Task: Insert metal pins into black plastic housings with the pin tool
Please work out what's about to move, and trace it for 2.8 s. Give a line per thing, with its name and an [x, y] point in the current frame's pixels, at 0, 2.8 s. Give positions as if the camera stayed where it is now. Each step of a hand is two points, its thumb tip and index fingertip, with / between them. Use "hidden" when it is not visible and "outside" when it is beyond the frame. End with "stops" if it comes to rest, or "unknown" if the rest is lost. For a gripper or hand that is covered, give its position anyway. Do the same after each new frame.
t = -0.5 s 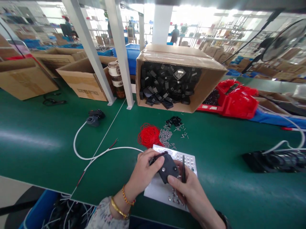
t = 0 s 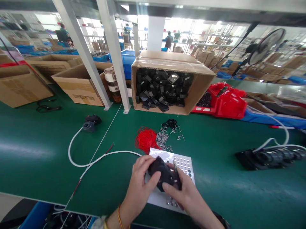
black plastic housing with white cable: [163, 173] [167, 166]
thin black pin tool: [176, 174] [190, 142]
left hand: [158, 173]/[156, 163] [152, 165]/[147, 169]
right hand: [165, 185]/[164, 165] [184, 144]/[182, 145]

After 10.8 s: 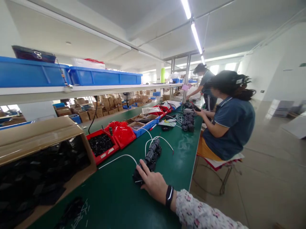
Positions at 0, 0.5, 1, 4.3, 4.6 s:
black plastic housing with white cable: [140, 176] [142, 173] [141, 167] hidden [125, 176]
thin black pin tool: hidden [172, 151] hidden hidden outside
right hand: [146, 191]/[137, 167] [168, 151]/[167, 155] [159, 143]/[157, 147] unknown

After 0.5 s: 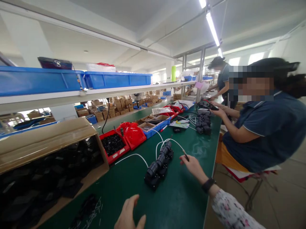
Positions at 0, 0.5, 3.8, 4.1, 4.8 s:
black plastic housing with white cable: [153, 177] [152, 171] hidden [135, 178] [135, 178]
thin black pin tool: [186, 156] hidden hidden outside outside
row of black housings with cables: [164, 158] [163, 156] hidden hidden [144, 166]
left hand: [144, 208]/[139, 188] [159, 183]/[153, 161] unknown
right hand: [181, 155]/[180, 160] [170, 145]/[169, 150] unknown

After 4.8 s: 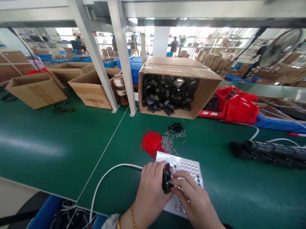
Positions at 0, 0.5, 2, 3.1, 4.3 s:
thin black pin tool: [177, 183] [181, 189] [167, 109] [205, 142] [181, 165]
left hand: [167, 184]/[168, 165] [163, 188]/[164, 168] [168, 191]/[159, 166] [172, 193]/[167, 162] [180, 196]/[169, 164]
right hand: [176, 187]/[170, 185] [175, 185]/[173, 178] [158, 113]/[162, 117] [202, 145]/[205, 148] [175, 166]/[177, 171]

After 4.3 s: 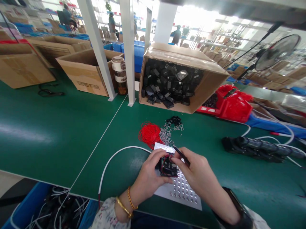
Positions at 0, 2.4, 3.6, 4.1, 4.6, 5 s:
black plastic housing with white cable: [167, 166] [160, 164] [161, 160] [160, 158] [160, 160] [167, 165]
thin black pin tool: [182, 156] [176, 169] [177, 169] [193, 124] [184, 118] [193, 158]
left hand: [179, 185]/[170, 155] [154, 158]/[158, 150] [156, 170]/[154, 143] [161, 169]/[155, 145] [162, 173]/[157, 148] [172, 179]/[165, 152]
right hand: [176, 157]/[177, 162] [167, 163]/[161, 159] [164, 168]/[160, 160] [186, 128]/[183, 131] [182, 121]/[182, 122] [179, 157]/[175, 157]

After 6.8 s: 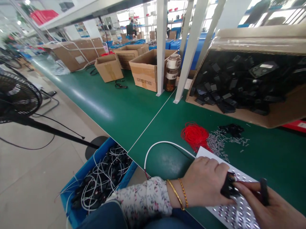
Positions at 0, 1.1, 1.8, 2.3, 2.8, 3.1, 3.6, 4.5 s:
black plastic housing with white cable: [229, 185] [225, 208] [225, 206] [219, 190] [217, 175] [218, 176] [218, 175] [218, 173]
thin black pin tool: [264, 192] [288, 219] [282, 217] [285, 219] [280, 210] [281, 208] [282, 208] [280, 203]
left hand: [245, 204]/[226, 173] outside/[231, 209] outside/[228, 205] [227, 210]/[223, 181] [219, 195]/[217, 162] [220, 196]/[220, 163] [217, 194]/[218, 162] [218, 188]/[210, 156]
right hand: [236, 183]/[240, 192] [272, 204]/[257, 200] [257, 193]/[248, 196] [257, 195]/[256, 200] [271, 200]/[260, 199] [267, 197]/[256, 196] [264, 195]/[254, 194] [259, 189]/[250, 187]

